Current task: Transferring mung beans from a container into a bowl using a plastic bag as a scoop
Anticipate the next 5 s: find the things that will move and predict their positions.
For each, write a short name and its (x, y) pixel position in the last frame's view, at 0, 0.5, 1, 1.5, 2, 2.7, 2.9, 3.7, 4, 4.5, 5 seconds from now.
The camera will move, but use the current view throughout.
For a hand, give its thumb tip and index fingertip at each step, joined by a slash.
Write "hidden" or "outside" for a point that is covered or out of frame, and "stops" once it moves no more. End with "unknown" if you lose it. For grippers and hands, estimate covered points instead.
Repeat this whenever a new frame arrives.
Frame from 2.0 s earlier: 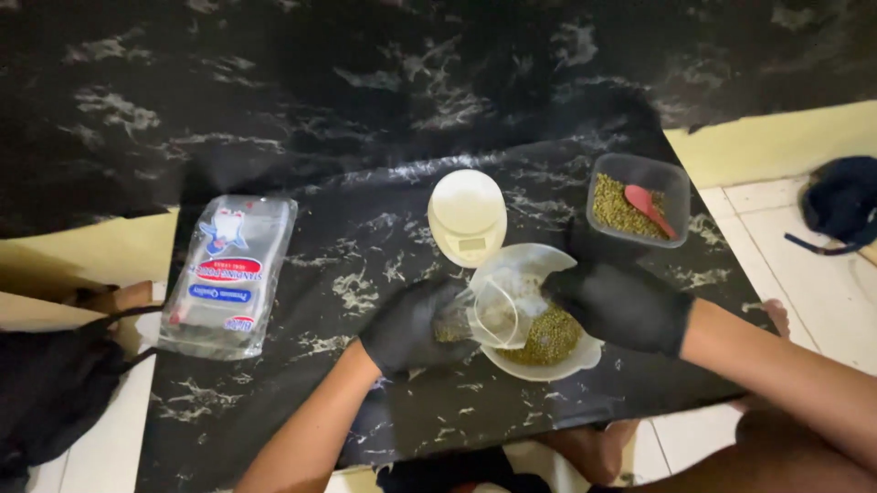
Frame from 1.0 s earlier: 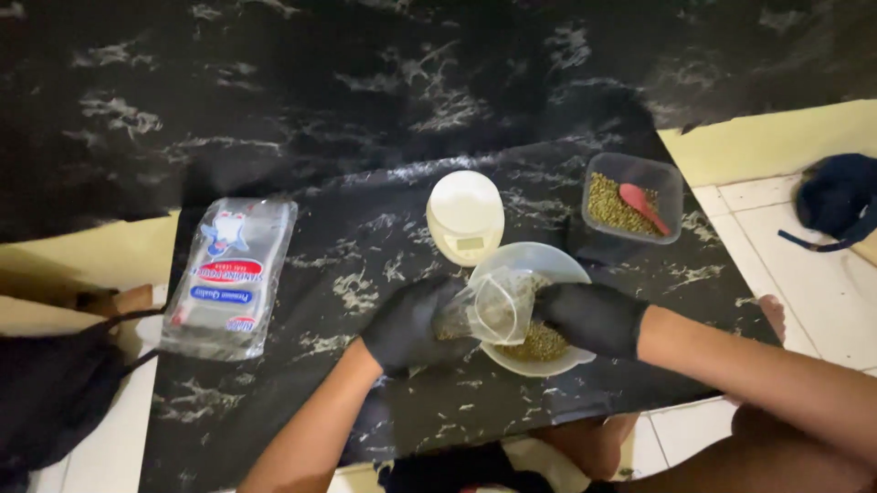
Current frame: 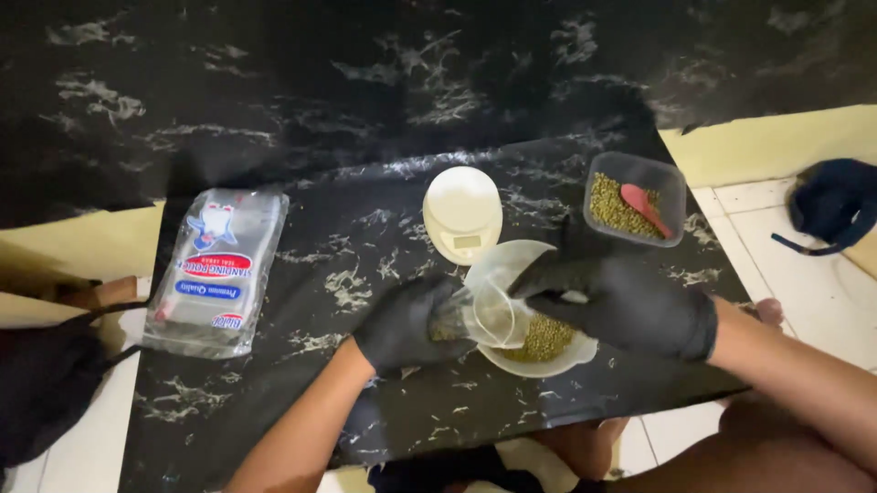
left hand: (469, 354)/(458, 299) (472, 352)/(464, 290) (471, 354)/(463, 297) (470, 351)/(463, 298) (473, 351)/(462, 297) (475, 347)/(466, 292) (473, 346)/(466, 295) (473, 347)/(462, 297) (473, 349)/(462, 298) (469, 358)/(459, 298) (468, 358)/(468, 284)
right hand: (529, 298)/(516, 287) (551, 313)/(534, 310) (528, 310)/(517, 304) (524, 298)/(517, 293) (536, 285)/(528, 292) (542, 314)/(543, 312) (551, 307)/(541, 300) (536, 330)/(530, 299) (535, 329)/(529, 306) (543, 310)/(533, 303) (527, 303)/(534, 291)

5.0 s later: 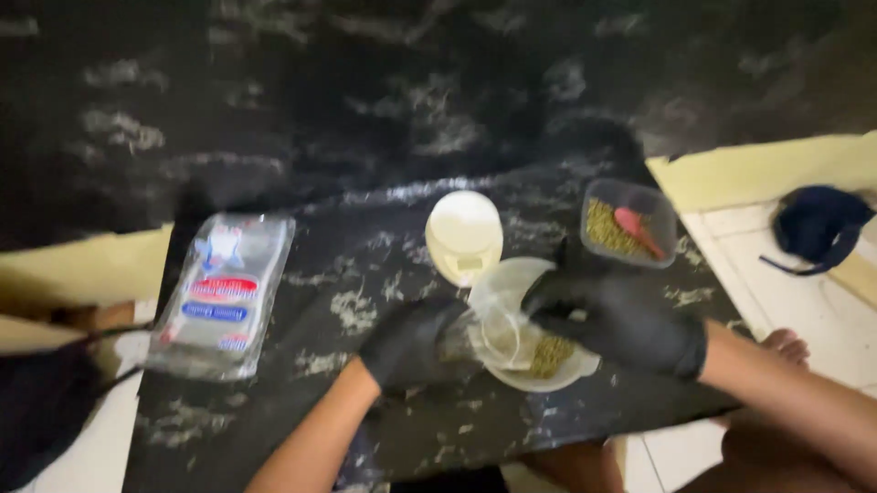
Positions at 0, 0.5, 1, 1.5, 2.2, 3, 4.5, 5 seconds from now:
clear plastic pouch with mung beans: (486, 337) (479, 329) (479, 331) (481, 331) (479, 332) (402, 292) (480, 317) (473, 323)
left hand: (473, 376)/(471, 303) (463, 372)/(458, 304) (472, 368)/(467, 307) (468, 368)/(463, 307) (472, 368)/(470, 302) (431, 325)/(406, 267) (476, 360)/(467, 300) (478, 354)/(469, 300)
right hand: (530, 320)/(536, 308) (548, 322)/(547, 308) (544, 321)/(538, 317) (540, 310)/(537, 303) (545, 305)/(543, 308) (531, 314)/(517, 308) (527, 347)/(519, 322) (531, 310)/(533, 311)

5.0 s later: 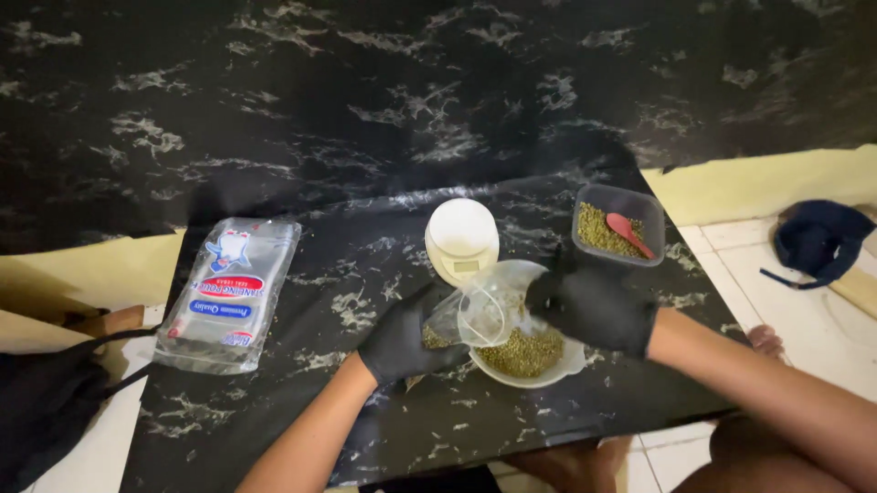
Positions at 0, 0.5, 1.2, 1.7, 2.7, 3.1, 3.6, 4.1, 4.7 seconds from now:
right hand: (527, 311)/(529, 313) (526, 293)/(525, 286) (538, 328)/(539, 330) (517, 300)/(509, 296) (540, 330)/(539, 329) (531, 304)/(532, 301) (524, 286)/(518, 282) (528, 353)/(520, 339) (518, 294)/(507, 287)

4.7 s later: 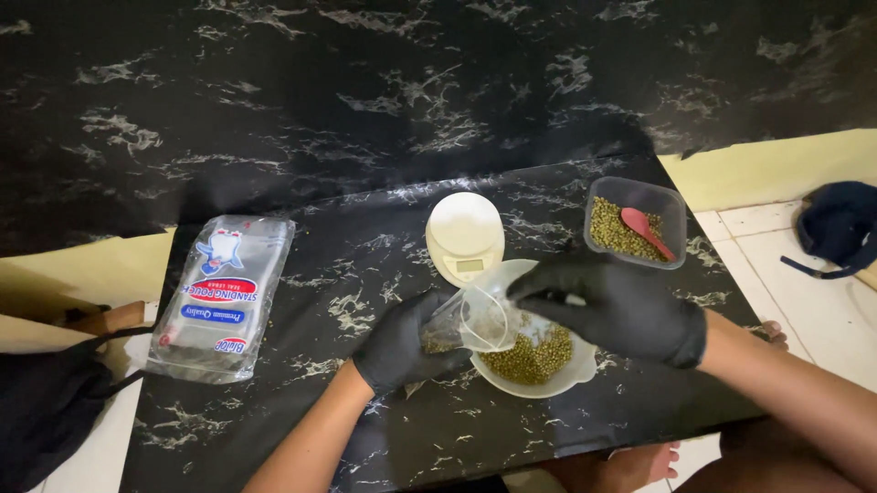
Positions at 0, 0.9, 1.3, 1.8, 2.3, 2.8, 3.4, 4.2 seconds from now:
right hand: (523, 308)/(511, 298) (540, 334)/(527, 313) (559, 296)/(542, 285) (540, 325)/(528, 304) (546, 333)/(537, 318) (539, 301)/(539, 304) (531, 306)/(520, 298) (537, 338)/(543, 344)

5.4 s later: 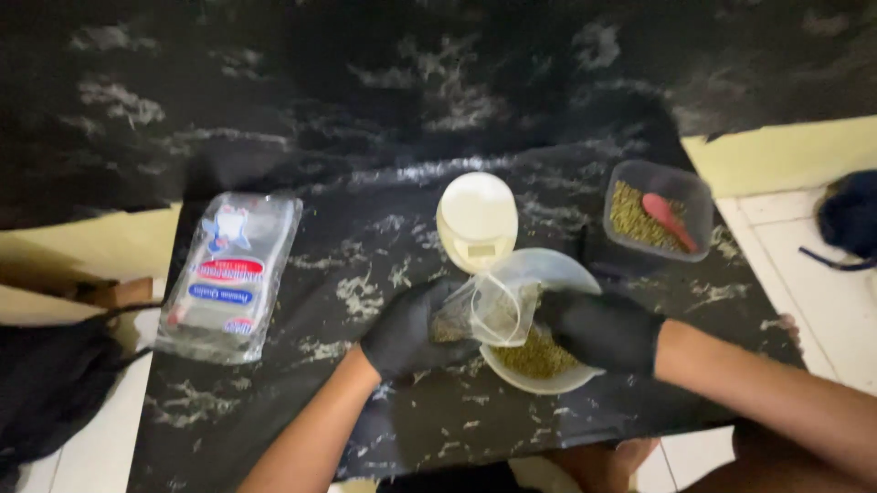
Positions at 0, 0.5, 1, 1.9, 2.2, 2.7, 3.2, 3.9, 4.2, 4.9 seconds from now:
clear plastic pouch with mung beans: (482, 312) (480, 312) (483, 311) (484, 318) (481, 322) (483, 330) (418, 299) (460, 311) (466, 312) (467, 311)
left hand: (478, 347)/(471, 291) (481, 351)/(475, 293) (479, 350)/(476, 294) (479, 356)/(476, 299) (484, 362)/(477, 300) (480, 365)/(482, 301) (442, 308)/(430, 252) (475, 350)/(468, 287) (476, 350)/(468, 286) (473, 353)/(468, 294)
right hand: (545, 327)/(544, 313) (550, 322)/(551, 320) (543, 292)/(546, 288) (538, 324)/(532, 308) (555, 313)/(553, 312) (542, 307)/(533, 300) (528, 318)/(520, 301) (548, 299)/(536, 291) (525, 308)/(513, 288) (517, 341)/(513, 319)

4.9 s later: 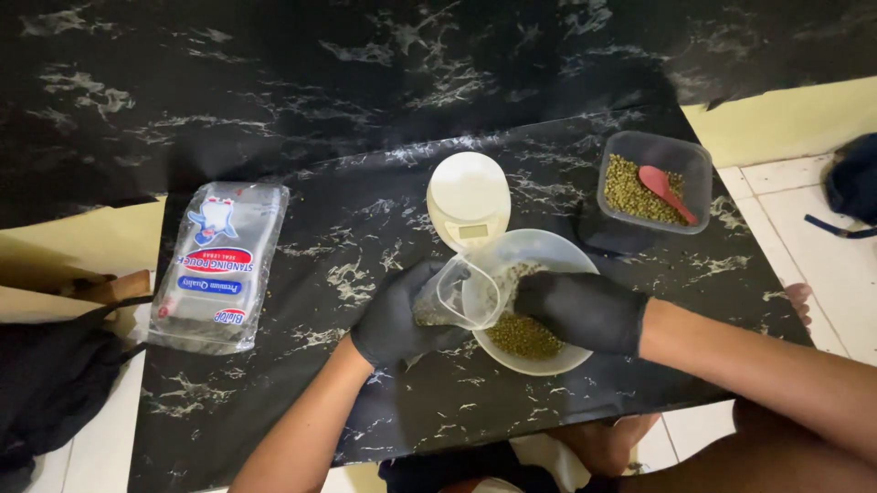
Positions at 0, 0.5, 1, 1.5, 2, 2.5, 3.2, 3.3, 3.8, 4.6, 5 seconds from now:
right hand: (513, 322)/(509, 300) (560, 277)/(542, 266) (536, 289)/(523, 267) (519, 312)/(513, 307) (538, 279)/(536, 279) (531, 282)/(527, 262) (541, 307)/(537, 300) (545, 300)/(541, 302) (507, 290)/(497, 285) (557, 306)/(553, 305) (558, 304)/(551, 299)

